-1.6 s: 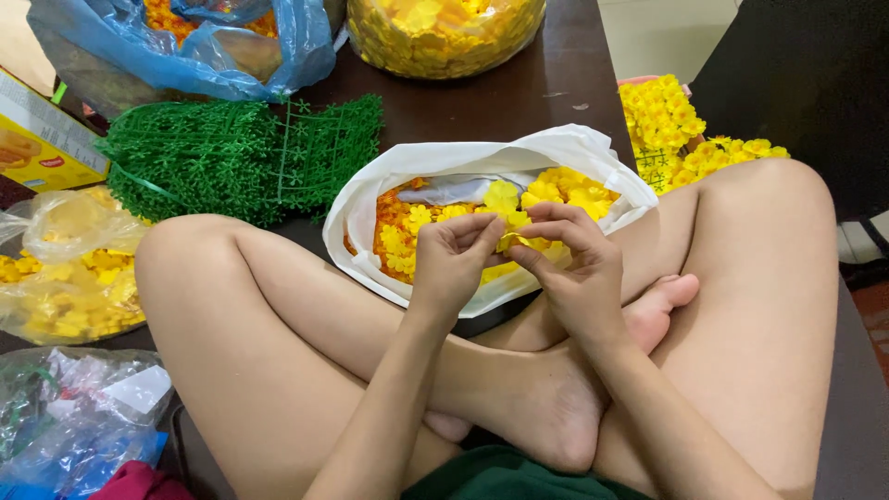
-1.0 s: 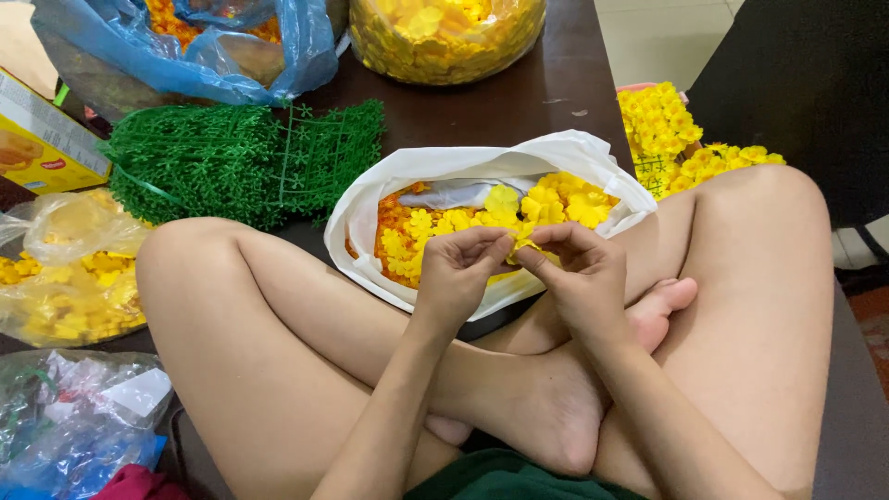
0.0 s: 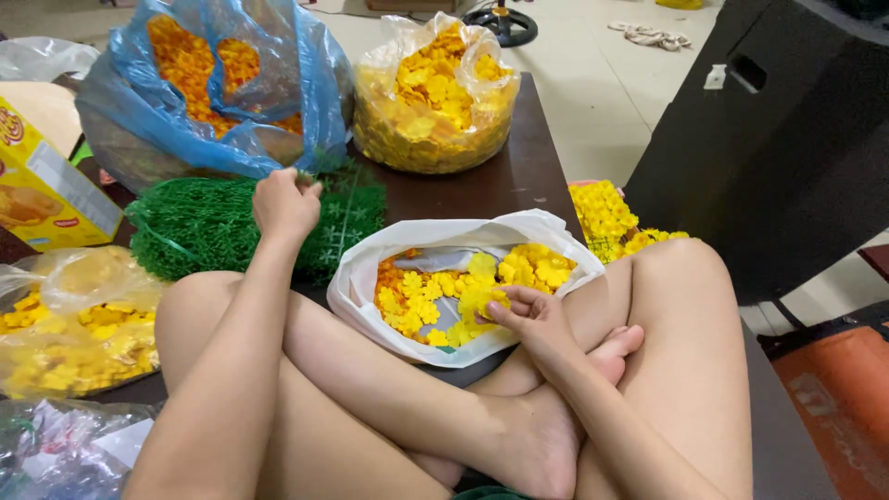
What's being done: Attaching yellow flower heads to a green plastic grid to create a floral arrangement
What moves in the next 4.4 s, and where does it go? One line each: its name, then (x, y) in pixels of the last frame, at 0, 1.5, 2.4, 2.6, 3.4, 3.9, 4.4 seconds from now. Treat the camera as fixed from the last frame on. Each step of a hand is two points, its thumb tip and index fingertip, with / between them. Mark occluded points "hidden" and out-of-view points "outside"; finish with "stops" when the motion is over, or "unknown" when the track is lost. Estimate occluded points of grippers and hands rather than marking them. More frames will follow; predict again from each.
green plastic grid: (322, 187) (502, 422) (508, 422) (509, 420) (507, 428) (531, 434) (523, 426)
yellow flower head: (489, 301) (556, 295) (518, 330) (519, 327) (529, 334) (536, 356) (523, 341)
left hand: (317, 188)/(310, 192) (533, 319)/(529, 317) (515, 312)/(518, 307) (518, 314)/(519, 307) (528, 327)/(531, 323) (521, 348)/(521, 345) (493, 336)/(495, 332)
right hand: (485, 305)/(488, 292) (561, 291)/(565, 278) (521, 325)/(529, 314) (521, 324)/(527, 315) (537, 333)/(545, 326) (457, 274)/(445, 266) (417, 260)/(420, 256)

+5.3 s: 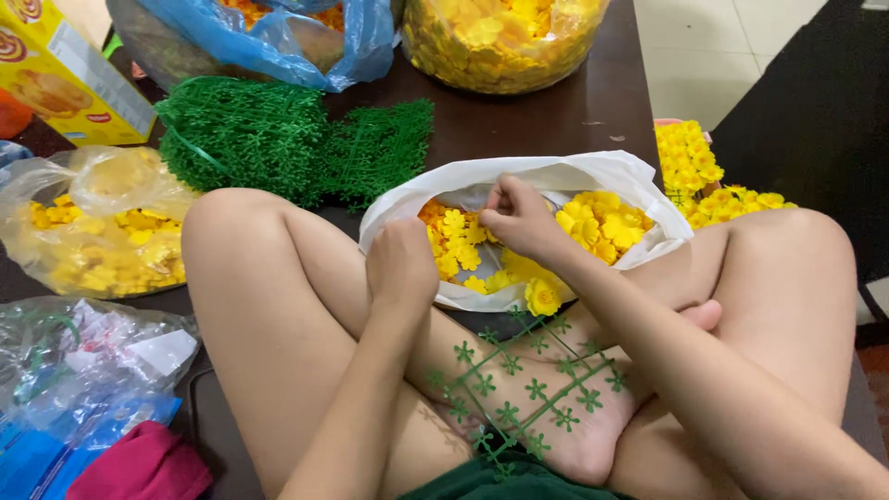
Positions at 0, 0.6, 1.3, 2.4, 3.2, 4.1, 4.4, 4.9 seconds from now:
left hand: (408, 246)/(415, 251) (457, 251)/(460, 258) (448, 231)/(442, 237) (567, 247)/(572, 248) (580, 251)/(587, 252) (550, 219)/(542, 213) (575, 239)/(575, 231) (572, 253)/(589, 246)
right hand: (486, 218)/(488, 211) (430, 200)/(430, 198) (570, 268)/(566, 246) (572, 268)/(582, 255) (589, 258)/(603, 252) (581, 255)/(595, 240) (578, 258)/(593, 245) (579, 260)/(599, 247)

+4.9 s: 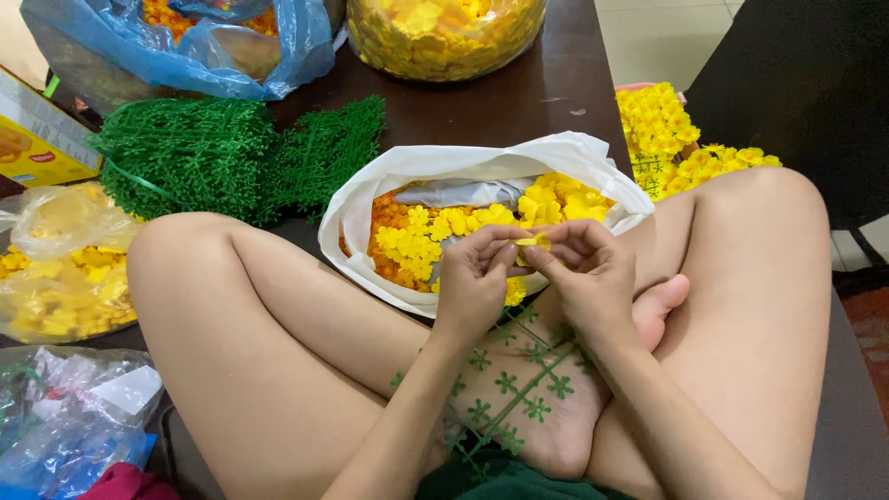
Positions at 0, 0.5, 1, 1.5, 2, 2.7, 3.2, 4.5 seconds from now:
yellow flower head: (531, 242) (556, 223) (553, 227) (544, 208) (545, 224) (514, 257) (567, 250) (533, 299)
left hand: (516, 242)/(533, 233) (470, 246)/(467, 231) (482, 263)/(491, 252) (501, 229)/(499, 207) (496, 230)/(490, 215) (507, 239)/(516, 237) (538, 295)/(537, 290) (524, 287)/(534, 280)
right hand: (525, 248)/(546, 232) (555, 225)/(560, 211) (551, 226)/(556, 213) (520, 228)/(553, 193) (543, 232)/(552, 209) (507, 260)/(519, 252) (569, 253)/(578, 236) (539, 304)/(542, 305)

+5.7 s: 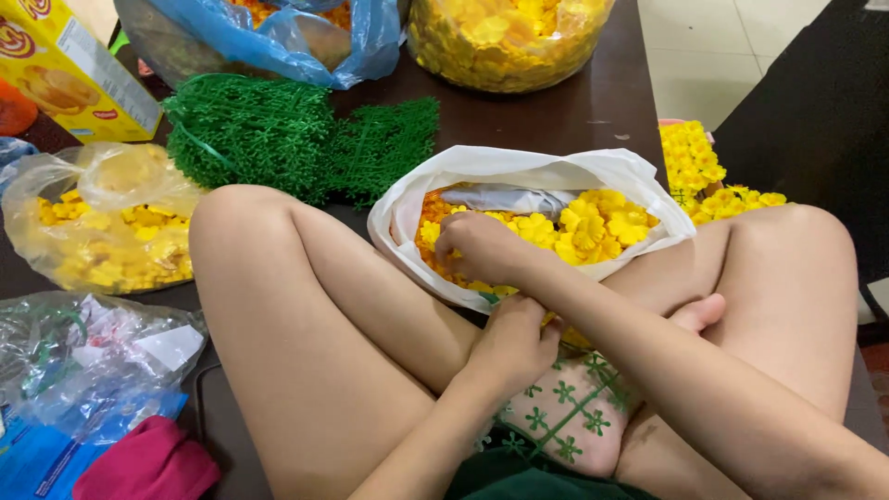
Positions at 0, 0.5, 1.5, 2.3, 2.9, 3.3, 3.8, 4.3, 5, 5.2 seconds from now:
green plastic grid: (553, 400) (552, 398) (547, 376) stops
yellow flower head: (572, 336) (573, 336) (571, 305) stops
yellow flower head: hidden hidden hidden hidden (568, 240) (597, 230) (585, 236) (577, 242) stops
left hand: (555, 304)/(541, 333) (550, 321)/(541, 332) (462, 206)/(462, 212) (531, 219)/(524, 217) (558, 237)/(565, 232) (535, 214)/(540, 207) (527, 249)/(514, 242) (549, 216)/(544, 206) (555, 220)/(569, 205) (563, 218)/(579, 208)
right hand: (448, 267)/(445, 266) (444, 274)/(442, 273) (559, 245)/(559, 237) (563, 247)/(567, 234) (560, 245)/(567, 243) (591, 231)/(606, 214) (586, 231)/(590, 223) (566, 246)/(577, 232) (567, 247)/(577, 236) (573, 248)/(583, 238)

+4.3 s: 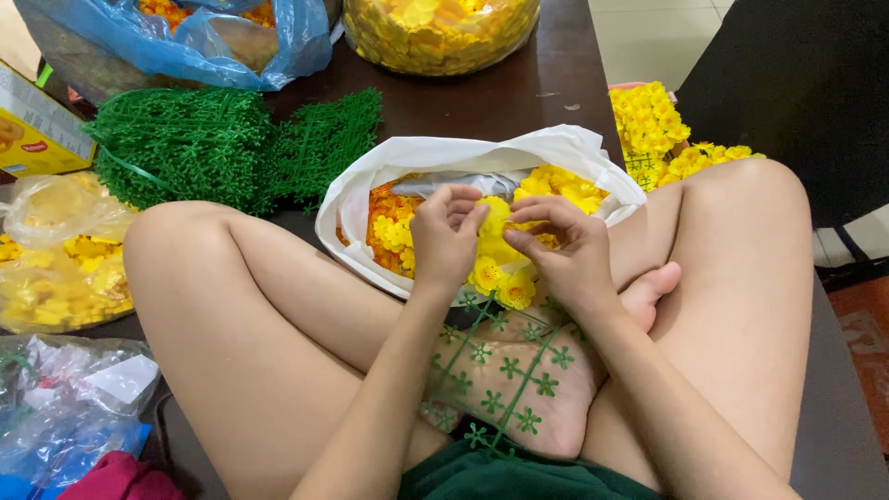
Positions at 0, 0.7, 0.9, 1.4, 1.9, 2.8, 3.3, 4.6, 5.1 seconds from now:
yellow flower head: (511, 226) (505, 223) (507, 221) (518, 214) (536, 213) (532, 209) (530, 212) (509, 219) (510, 222)
left hand: (485, 202)/(479, 193) (484, 207)/(496, 190) (490, 205)/(504, 192) (499, 202)/(515, 190) (443, 229)/(463, 218) (460, 274)/(494, 243) (469, 225)/(467, 211) (501, 215)/(504, 207) (501, 219)/(502, 211)
right hand: (501, 232)/(511, 217) (500, 234)/(511, 220) (509, 234)/(519, 222) (514, 223)/(526, 210) (535, 210)/(548, 206) (532, 211)/(549, 205) (530, 213)/(545, 204) (503, 231)/(520, 224) (505, 234)/(525, 220)

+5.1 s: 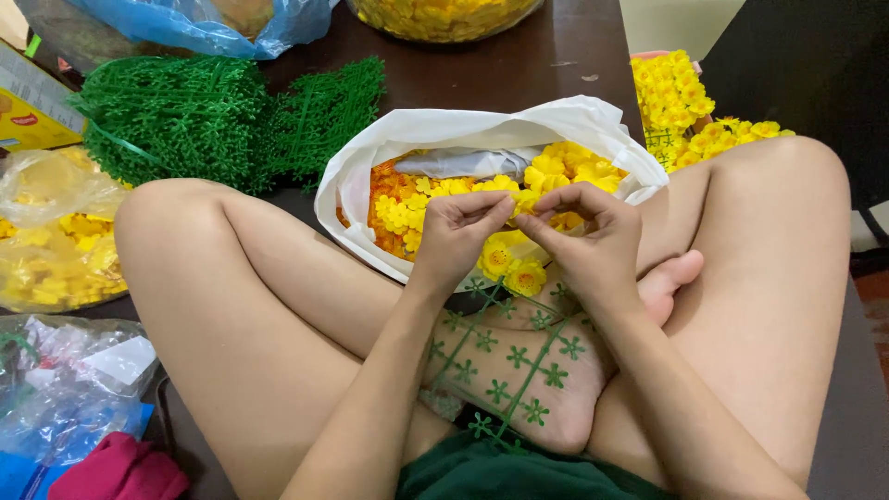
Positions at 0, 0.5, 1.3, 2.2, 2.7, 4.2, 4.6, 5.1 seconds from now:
left hand: (512, 201)/(514, 192) (517, 201)/(515, 195) (509, 194)/(514, 190) (520, 205)/(526, 198) (519, 197)/(512, 194) (500, 188)/(498, 184) (509, 194)/(512, 189) (492, 185)/(494, 161)
right hand: (517, 217)/(539, 202) (510, 214)/(541, 192) (507, 216)/(527, 213) (513, 216)/(535, 217) (516, 211)/(534, 215) (509, 224)/(514, 196) (517, 220)/(529, 203) (518, 215)/(527, 198)

